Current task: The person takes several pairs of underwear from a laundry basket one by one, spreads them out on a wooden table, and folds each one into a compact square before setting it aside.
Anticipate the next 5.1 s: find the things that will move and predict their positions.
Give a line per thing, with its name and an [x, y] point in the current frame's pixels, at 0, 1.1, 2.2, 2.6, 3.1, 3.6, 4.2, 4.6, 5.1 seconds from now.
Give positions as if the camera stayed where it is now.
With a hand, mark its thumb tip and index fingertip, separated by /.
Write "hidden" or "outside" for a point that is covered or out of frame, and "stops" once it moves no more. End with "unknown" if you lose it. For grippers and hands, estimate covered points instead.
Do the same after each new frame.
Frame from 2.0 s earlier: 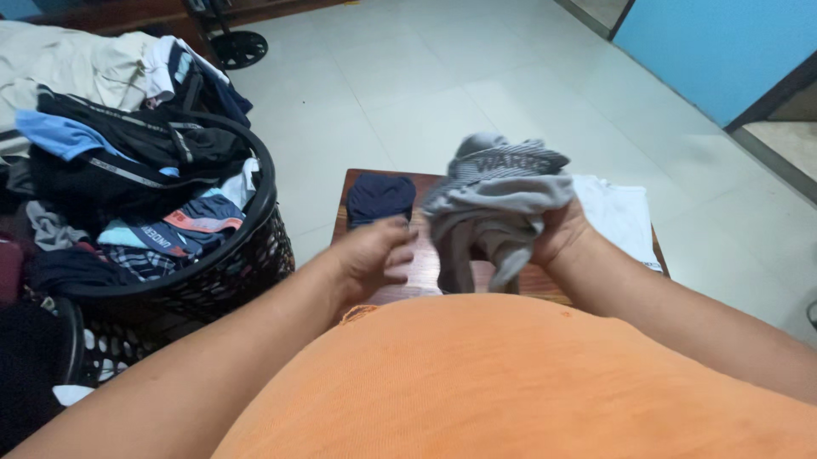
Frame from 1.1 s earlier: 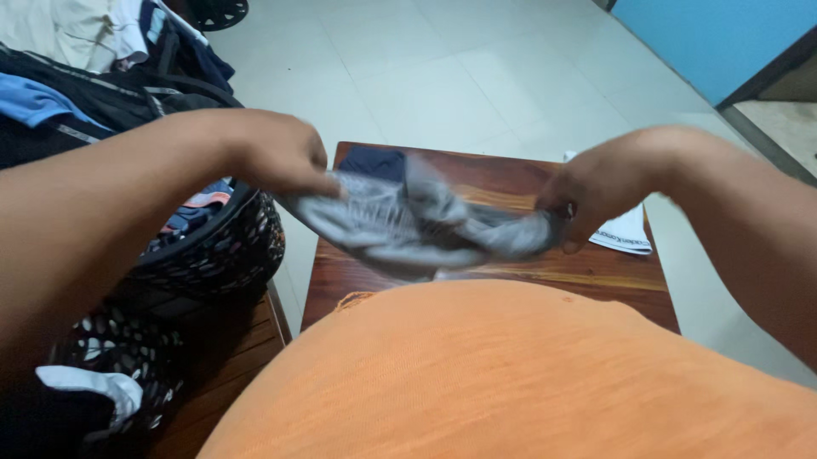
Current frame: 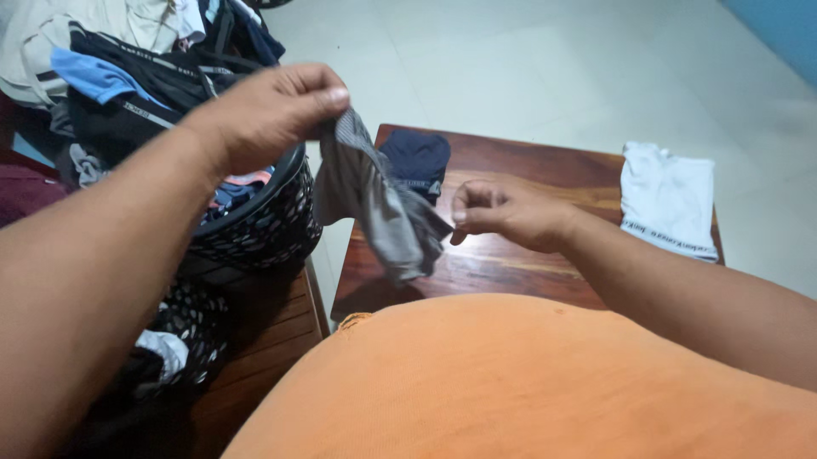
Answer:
gray Warren briefs: [377, 204] [375, 222] [470, 201] [472, 230] [453, 240] [471, 240] [506, 171] [480, 251] [466, 262]
left hand: [353, 101]/[357, 118] [325, 121]/[321, 145] [402, 136]/[405, 154] [384, 208]/[370, 203] [364, 227]/[365, 220] [387, 226]/[367, 222] [395, 143]/[394, 136] [403, 285]/[400, 270] [415, 286]/[406, 275]
right hand: [454, 218]/[452, 217] [459, 209]/[460, 218] [583, 167]/[574, 174] [586, 182]/[577, 202] [571, 218]/[560, 220] [557, 208]/[576, 212] [608, 150]/[609, 143] [568, 325]/[560, 313] [511, 239]/[513, 237]

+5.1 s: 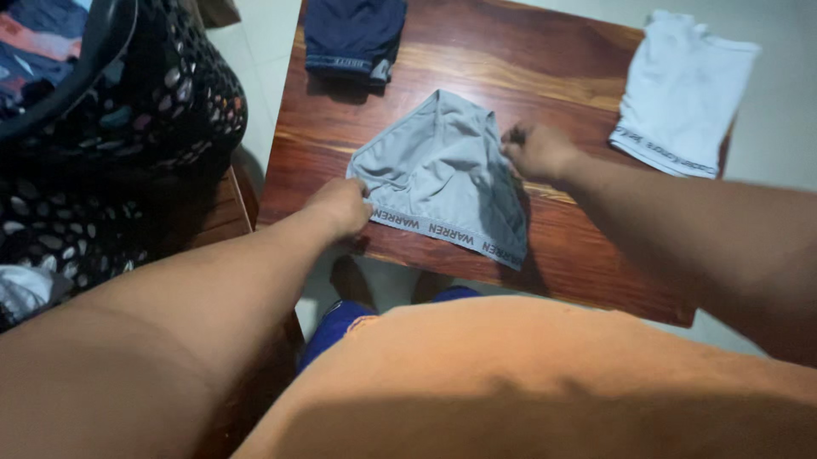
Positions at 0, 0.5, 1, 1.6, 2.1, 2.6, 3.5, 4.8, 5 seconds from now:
gray Warren briefs: [440, 179] [435, 165] [425, 180] [457, 190] [465, 179] [456, 174] [372, 174] [340, 21] [351, 31]
left hand: [371, 209]/[362, 192] [364, 187]/[338, 168] [367, 187]/[369, 187] [423, 180]/[415, 170] [433, 189]/[405, 181] [448, 161]/[457, 171] [355, 139]/[372, 139] [305, 36]/[294, 20] [301, 90]/[295, 72]
right hand: [503, 149]/[506, 145] [465, 111]/[480, 83] [462, 171]/[463, 159] [510, 213]/[532, 209] [508, 203]/[515, 205] [455, 218]/[466, 156] [443, 138]/[388, 170] [377, 38]/[399, 51] [370, 60]/[394, 13]

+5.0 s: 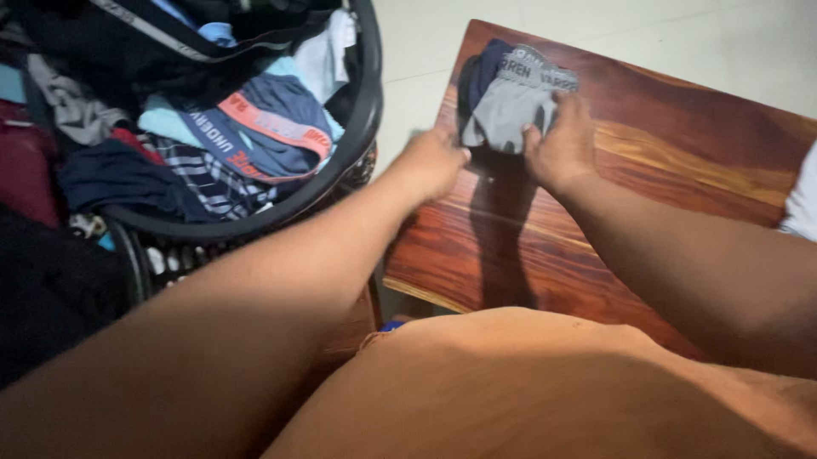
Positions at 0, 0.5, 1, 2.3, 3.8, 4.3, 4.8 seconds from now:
gray Warren briefs: [517, 105] [526, 89] [509, 101] [496, 85] stops
blue George briefs with red-lettered waistband: [268, 128] [268, 128] [268, 128] [221, 152] [640, 251] [589, 238] [616, 202]
left hand: [465, 156]/[453, 135] [464, 189]/[463, 176] [462, 191]/[464, 185] [249, 190]/[265, 189] [698, 212]/[710, 213] [662, 120]/[658, 190] [425, 145]/[466, 142]
right hand: [526, 129]/[557, 88] [553, 110]/[564, 66] [480, 148]/[495, 95] [286, 170]/[298, 157] [684, 225]/[664, 210] [573, 264]/[546, 277] outside/[803, 177]

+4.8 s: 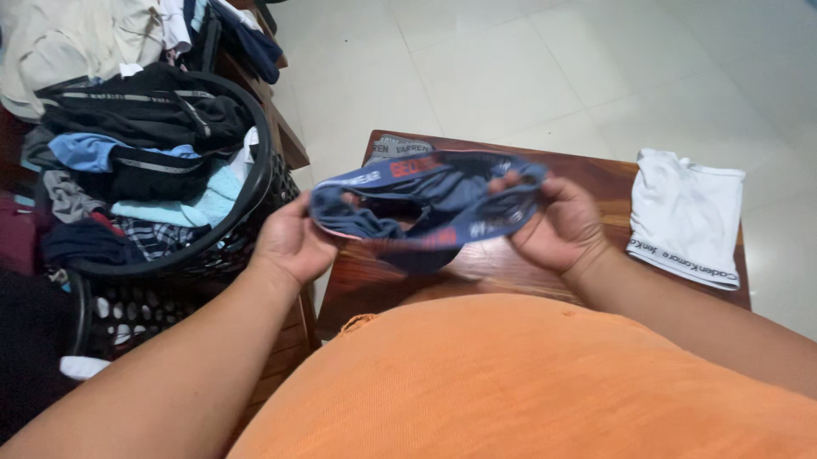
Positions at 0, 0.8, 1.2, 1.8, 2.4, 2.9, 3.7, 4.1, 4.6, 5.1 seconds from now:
blue George briefs with red-lettered waistband: [428, 204] [453, 232] [450, 204] [439, 223] [450, 239] [455, 245] [473, 196] [426, 214] [461, 220] [470, 215]
left hand: [310, 187]/[338, 184] [395, 168]/[435, 183] [364, 170]/[391, 169] [336, 266]/[334, 248] [356, 268]/[351, 255] [388, 215]/[411, 228] [352, 198]/[378, 200] [365, 152]/[358, 162] [367, 195]/[363, 195] [375, 204]/[354, 204]
right hand: [542, 182]/[522, 173] [500, 244]/[487, 249] [530, 169]/[513, 179] [530, 267]/[540, 255] [509, 290]/[529, 268] [534, 209]/[534, 222] [578, 114]/[520, 133] [534, 270]/[551, 250] [558, 170]/[549, 175] [589, 191]/[595, 202]

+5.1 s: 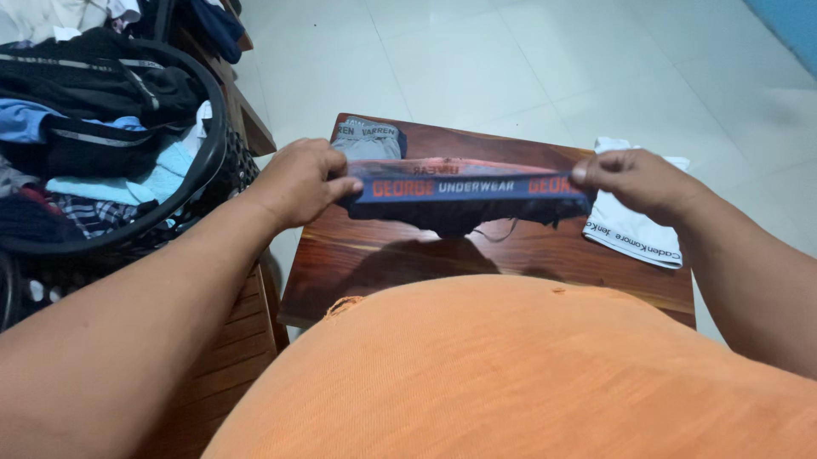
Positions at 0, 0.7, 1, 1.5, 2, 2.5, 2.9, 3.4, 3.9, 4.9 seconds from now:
blue George briefs with red-lettered waistband: [460, 198] [461, 248] [461, 248] [465, 255] [451, 252] [458, 244] [453, 245] [452, 242] [451, 234] [460, 234]
left hand: [362, 185]/[340, 185] [371, 195]/[356, 180] [381, 271]/[374, 271] [403, 304]/[392, 308] [402, 310]/[393, 313] [405, 285]/[396, 288] [392, 245]/[387, 254] [392, 235]/[383, 244] [391, 222]/[388, 222] [455, 247]/[454, 244]
right hand: [577, 175]/[582, 186] [568, 192]/[582, 177] [537, 278]/[548, 272] [479, 337]/[467, 322] [459, 289]/[450, 281] [490, 245]/[502, 231] [507, 264]/[538, 254] [511, 257]/[517, 257] [516, 232]/[516, 232] [458, 219]/[470, 199]

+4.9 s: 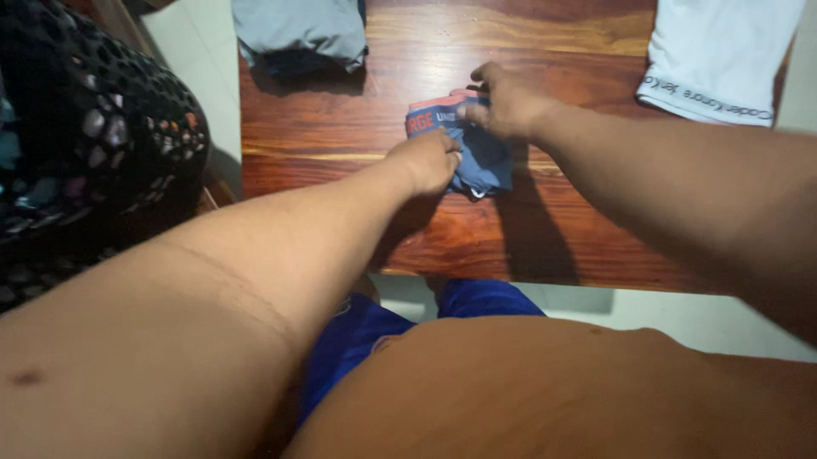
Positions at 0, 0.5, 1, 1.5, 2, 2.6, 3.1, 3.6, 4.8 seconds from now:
blue George briefs with red-lettered waistband: [466, 144] [491, 166] [611, 115] [807, 32] [807, 32] hidden hidden hidden hidden
left hand: [459, 158]/[457, 149] [474, 164]/[468, 164] [514, 148]/[505, 146] [447, 194]/[441, 187] [46, 227]/[67, 197] outside outside outside outside
right hand: [463, 115]/[481, 76] [515, 151]/[520, 140] unknown

